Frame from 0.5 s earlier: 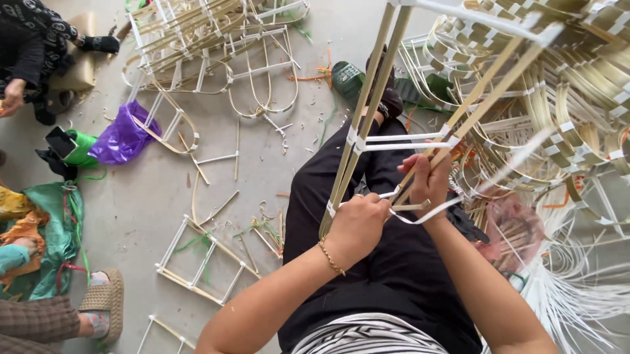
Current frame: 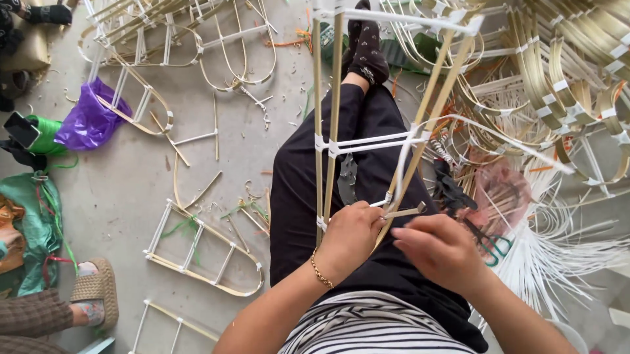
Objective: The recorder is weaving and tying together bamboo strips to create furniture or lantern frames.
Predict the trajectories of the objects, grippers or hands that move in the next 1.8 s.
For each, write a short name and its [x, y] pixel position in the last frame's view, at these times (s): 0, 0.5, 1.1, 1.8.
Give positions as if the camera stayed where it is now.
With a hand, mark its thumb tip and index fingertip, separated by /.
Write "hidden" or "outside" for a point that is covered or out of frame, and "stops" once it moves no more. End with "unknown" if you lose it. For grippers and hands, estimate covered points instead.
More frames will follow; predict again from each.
bamboo frame with white-wrapped crossbars: [374, 141] [391, 166] [403, 185] [403, 192]
long white binding strip: [438, 119] [430, 193] [427, 210] [390, 231]
left hand: [385, 220]/[383, 220] [386, 240]/[388, 234] [383, 250]/[386, 249] [383, 254]/[381, 259]
right hand: [400, 245]/[398, 232] [396, 248]/[394, 238] [396, 266]/[397, 259] [394, 263]/[402, 254]

